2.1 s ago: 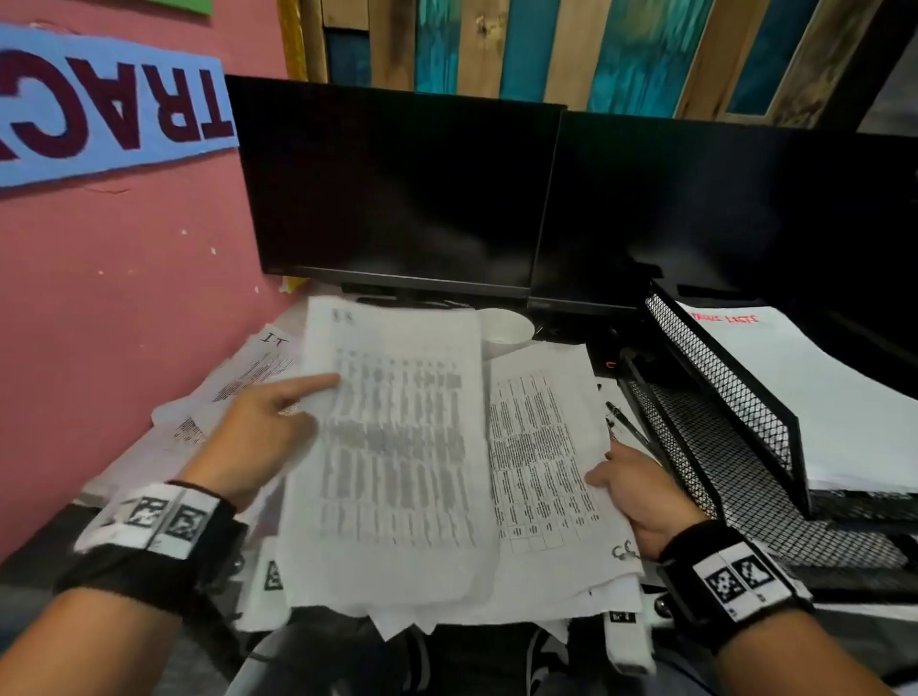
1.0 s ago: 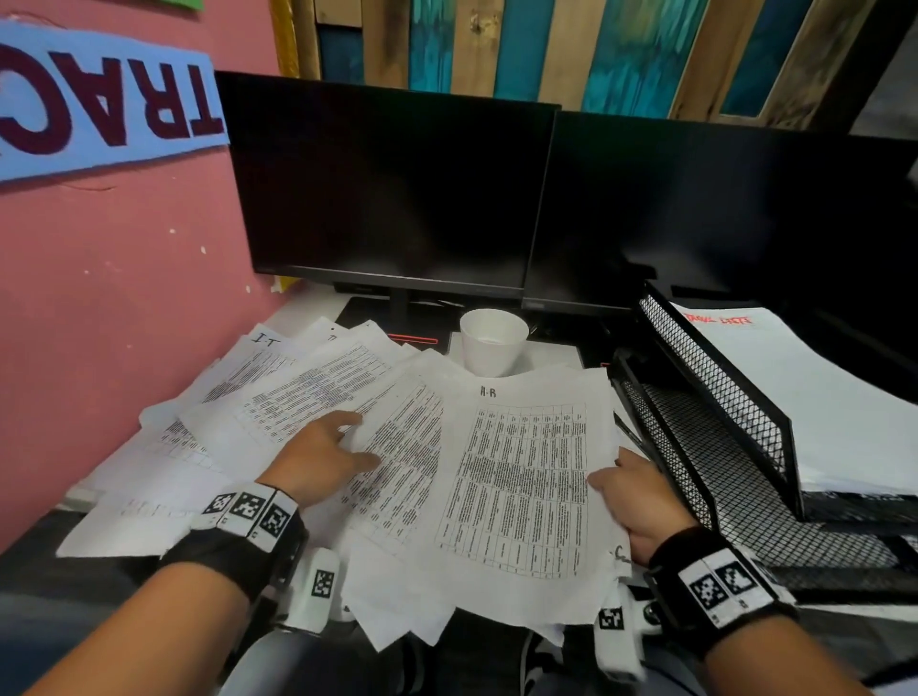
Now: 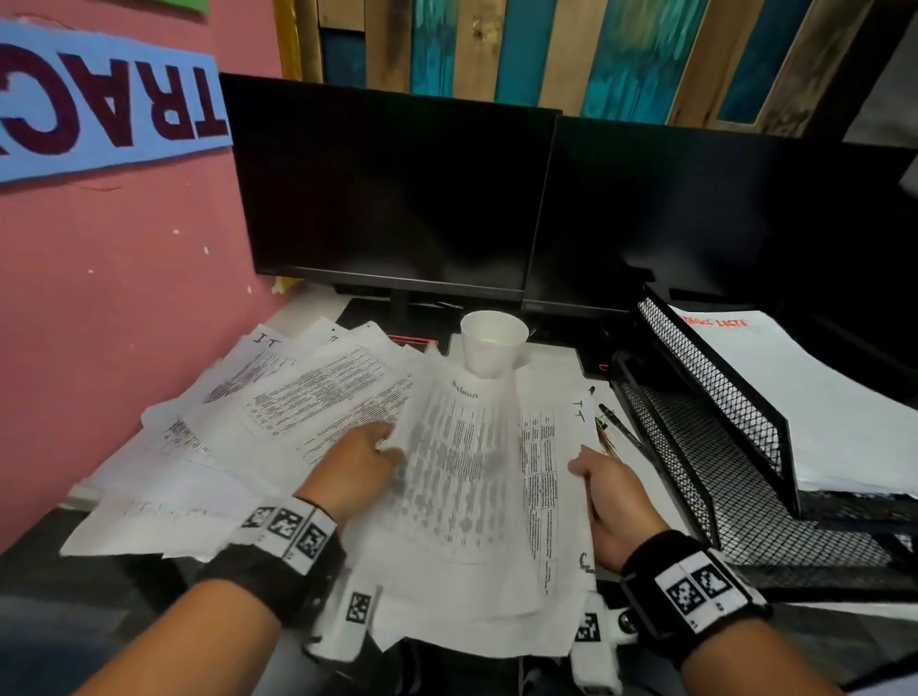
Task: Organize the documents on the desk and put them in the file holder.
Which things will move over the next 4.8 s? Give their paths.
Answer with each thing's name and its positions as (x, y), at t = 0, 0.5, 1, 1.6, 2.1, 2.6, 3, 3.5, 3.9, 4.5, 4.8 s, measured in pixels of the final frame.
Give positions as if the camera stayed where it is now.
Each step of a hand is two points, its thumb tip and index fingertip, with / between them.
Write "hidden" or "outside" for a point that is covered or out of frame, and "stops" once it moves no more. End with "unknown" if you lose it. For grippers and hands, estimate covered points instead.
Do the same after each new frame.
stack of printed table sheets: (495, 517) (540, 473) (537, 494) (519, 482) (491, 491) (477, 306) (473, 375) (402, 332) (498, 280) (846, 367) (814, 381)
sheet marked Admin: (456, 481) (540, 465) (536, 490) hidden hidden hidden hidden hidden hidden hidden hidden
unlabelled printed sheet: (304, 397) (304, 397) (372, 403) (455, 446) (494, 481) hidden hidden hidden hidden hidden hidden
left hand: (399, 448)/(395, 426) (363, 439)/(343, 406) (295, 396)/(278, 394) (373, 453)/(385, 453) (414, 505)/(427, 486) (405, 350)/(415, 315) (424, 383)/(412, 338) (391, 389)/(398, 397) (421, 420)/(423, 400) (363, 483)/(367, 458) (364, 490)/(369, 462)
right hand: (573, 472)/(548, 458) (606, 484)/(586, 455) (606, 496)/(584, 471) (571, 483)/(551, 446) (564, 502)/(540, 470) (574, 370)/(552, 322) (552, 394)/(561, 355) (531, 435)/(562, 410) (597, 356)/(598, 336) outside/(911, 413) (905, 438)/(906, 397)

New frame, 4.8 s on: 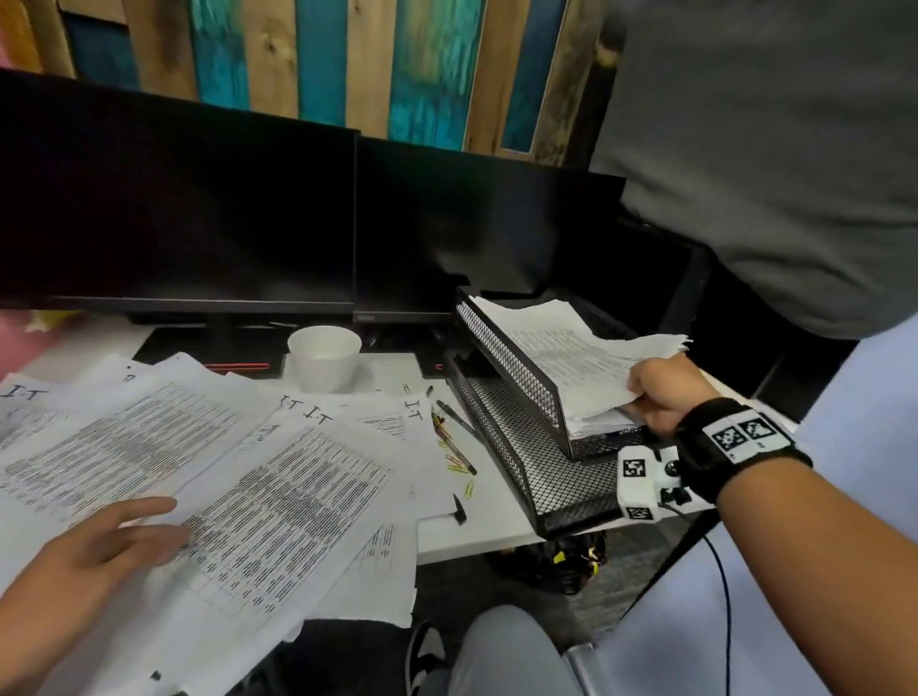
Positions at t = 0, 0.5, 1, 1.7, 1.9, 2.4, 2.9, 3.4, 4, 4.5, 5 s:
sheet marked I.T: (280, 517) (280, 517) (280, 517) (280, 517) (320, 474) (306, 410) (325, 410) (266, 377) (202, 438) (217, 433) (265, 363)
sheet marked I.T: (399, 442) (399, 442) (399, 442) (399, 442) hidden hidden hidden hidden (372, 460) (383, 428) (402, 325)
left hand: (175, 543)/(179, 510) (174, 552)/(183, 530) (204, 544)/(202, 520) (198, 541)/(201, 517) (203, 520)/(198, 497) (269, 441)/(204, 373) (271, 406)/(242, 346) (195, 378)/(207, 383) (109, 424)/(127, 407) (120, 423)/(139, 403) (210, 369)/(214, 376)
right hand: (632, 386)/(632, 356) (434, 352)/(441, 317) (420, 460)/(433, 418) (399, 465)/(417, 455) (411, 401)/(419, 406) (386, 341)/(371, 318) (397, 348)/(373, 329) (393, 382)/(391, 379) (419, 446)/(427, 418) (445, 399)/(443, 411) (358, 256)/(356, 257)

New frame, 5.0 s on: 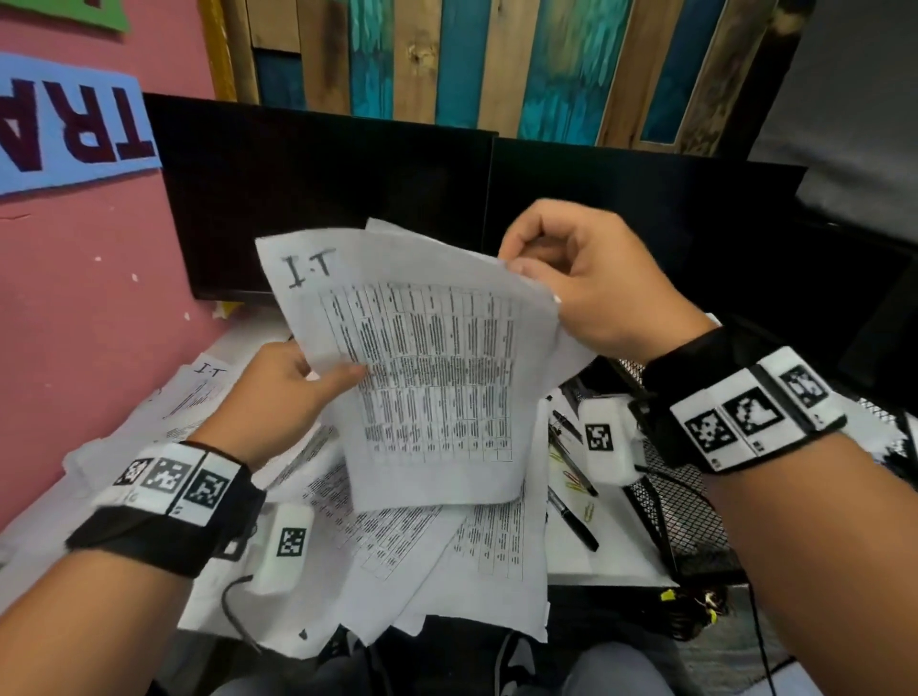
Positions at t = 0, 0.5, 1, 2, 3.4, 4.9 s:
sheet marked I.T: (423, 370) (333, 295) (321, 443) (345, 467) hidden hidden
sheet marked I.T: (552, 337) (369, 122) hidden hidden hidden hidden
sheet marked I.T: (387, 538) (387, 538) (387, 538) (454, 317) (376, 486) (347, 465)
sheet marked Task list: (488, 552) (488, 552) (488, 552) (488, 552) (490, 471) (484, 326)
stack of I.T and ADMIN sheets: (423, 370) (348, 288) (321, 453) (345, 472) (369, 493) (344, 473)
left hand: (362, 367)/(362, 373) (292, 318)/(298, 332) (259, 457)/(256, 421) (269, 441)/(288, 431) (294, 472)/(304, 443) (283, 452)/(292, 426)
right hand: (511, 263)/(510, 265) (563, 302)/(565, 284) (488, 441)/(513, 422) (549, 190)/(554, 187) (486, 378)/(485, 372) (559, 261)/(550, 240)

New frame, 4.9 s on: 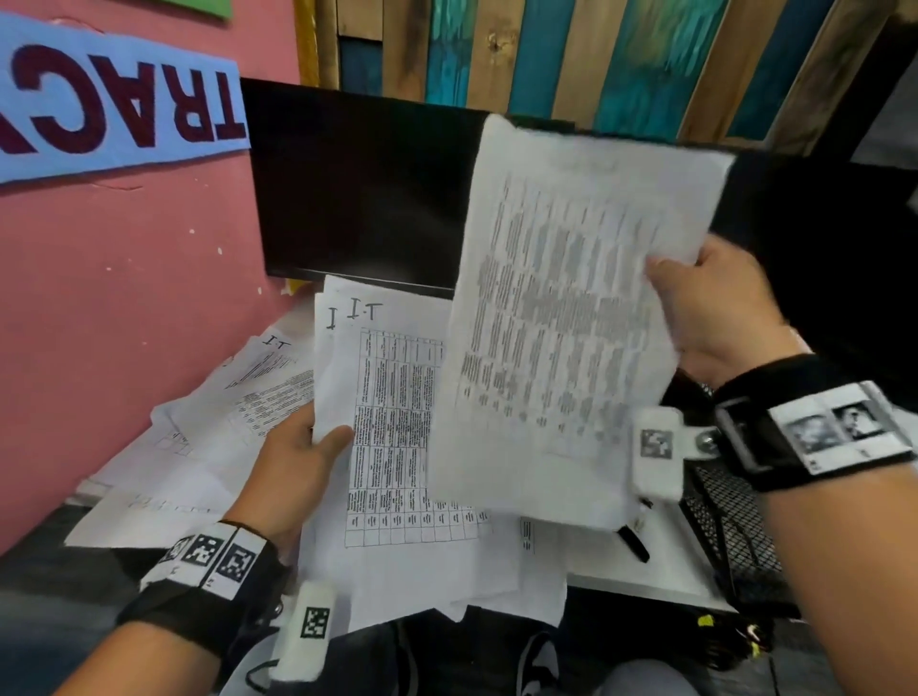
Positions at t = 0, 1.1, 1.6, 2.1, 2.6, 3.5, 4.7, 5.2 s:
sheet marked Task list: (567, 319) (397, 468) (406, 472) (401, 465) (382, 439) hidden hidden hidden
sheet marked ADMIN: (534, 567) (534, 567) (520, 482) (543, 351) (514, 364) hidden hidden hidden
stack of I.T and ADMIN sheets: (402, 452) (395, 475) (404, 478) (399, 474) (392, 453) (463, 372) (617, 459) (771, 531)
left hand: (346, 426)/(357, 402) (321, 449)/(334, 423) (328, 455)/(344, 427) (323, 453)/(338, 424) (337, 431)/(356, 400) (390, 357)/(389, 324) (372, 456)/(381, 456) (346, 471)/(346, 461)
right hand: (639, 258)/(631, 236) (555, 433)/(555, 436) (527, 439)/(541, 440) (605, 323)/(604, 327) (564, 364)/(552, 350) (546, 331)/(566, 307) (706, 528)/(690, 514) (889, 612)/(874, 585)

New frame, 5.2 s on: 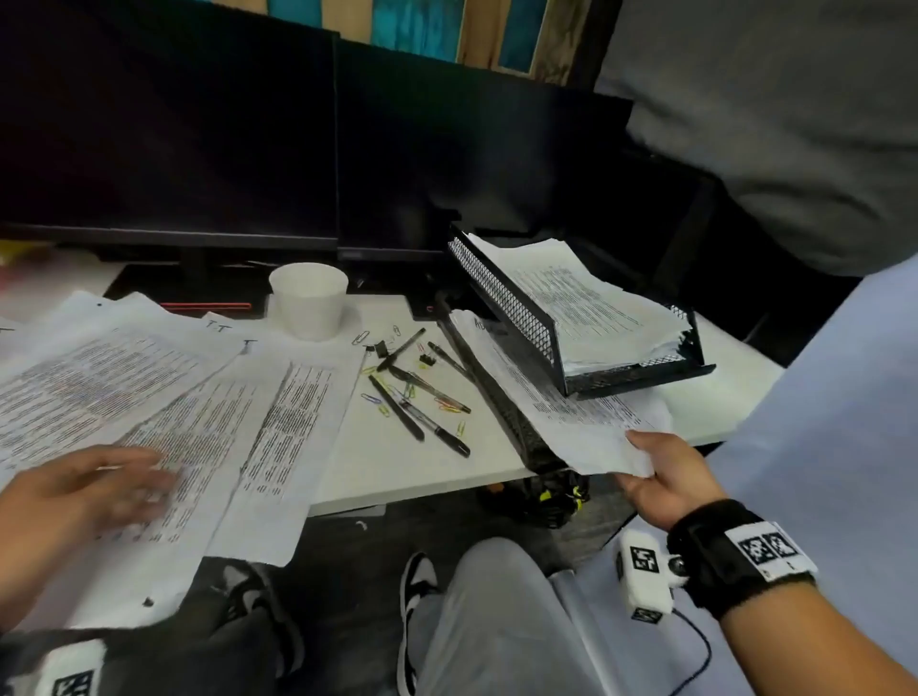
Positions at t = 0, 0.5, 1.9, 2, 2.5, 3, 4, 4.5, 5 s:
stack of I.T and ADMIN sheets: (552, 405) (506, 357) (503, 366) stops
sheet marked Task list: (179, 466) (179, 466) (198, 451) (217, 441) (255, 438) (300, 418) hidden hidden hidden
unlabelled printed sheet: (86, 380) (86, 380) (86, 380) (86, 380) (58, 395) (194, 356) (294, 394) (338, 395) hidden
sheet marked I.T: hidden hidden outside outside outside outside outside (189, 355) (277, 400)
stack of Task list and I.T sheets: hidden hidden hidden hidden (263, 446) (302, 427) (279, 420) (314, 430) (293, 420)
left hand: (130, 463)/(134, 453) (135, 474)/(154, 467) (136, 465)/(146, 453) (105, 467)/(112, 452) (35, 464)/(27, 499) (192, 454)/(242, 423) outside/(1, 528) (190, 440)/(247, 412) (165, 521)/(169, 441)
right hand: (624, 438)/(616, 423) (592, 386)/(597, 380) (254, 423)/(237, 420) (289, 403)/(272, 393) (330, 423)/(310, 411) (360, 403)/(341, 393) (335, 424)/(325, 400) (349, 409)/(333, 402) (341, 424)/(325, 405)

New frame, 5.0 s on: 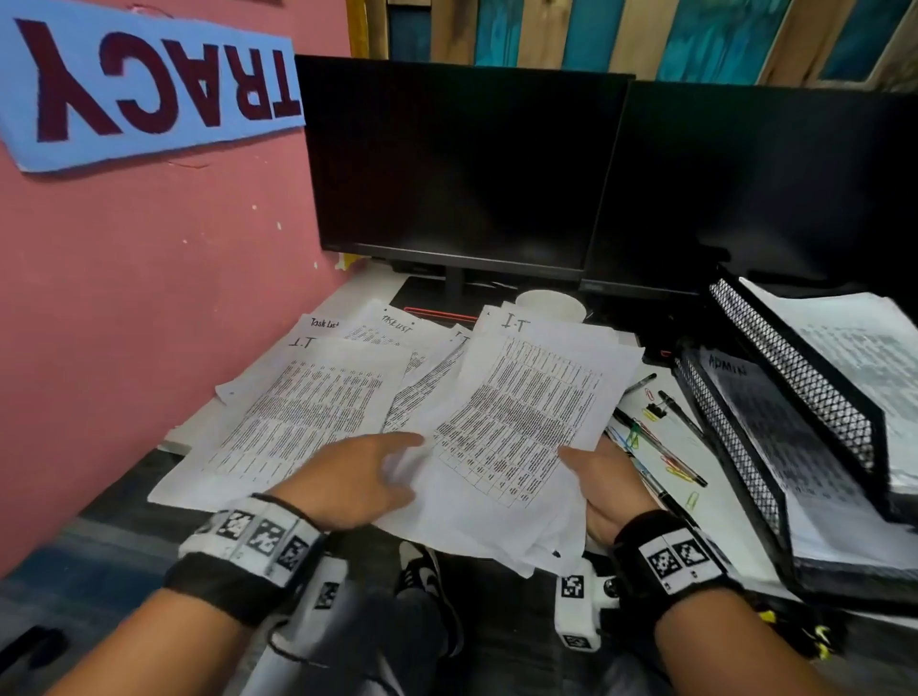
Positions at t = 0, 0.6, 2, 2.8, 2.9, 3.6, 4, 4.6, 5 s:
sheet marked I.T: (294, 419) (343, 380) (507, 430) hidden hidden hidden hidden hidden hidden
sheet marked TASK LIST: (384, 333) (384, 333) (344, 371) (528, 418) (532, 417) hidden hidden hidden hidden
stack of Task list and I.T sheets: (516, 438) (507, 439) (503, 442) (524, 439) (525, 430) (512, 320) (506, 340) (503, 348) (687, 456)
left hand: (417, 495)/(428, 429) (273, 413)/(323, 410) (292, 433)/(324, 429) (529, 469)/(532, 454) (497, 424)/(496, 405) (423, 303)/(420, 262) (448, 362)/(448, 359) (486, 404)/(501, 423) (456, 436)/(455, 419)
right hand: (558, 455)/(548, 432) (556, 459)/(547, 432) (558, 455)/(549, 429) (551, 459)/(542, 433) (553, 444)/(546, 419) (581, 316)/(607, 273) (552, 393)/(558, 353) (595, 428)/(589, 409) (824, 558)/(792, 529)

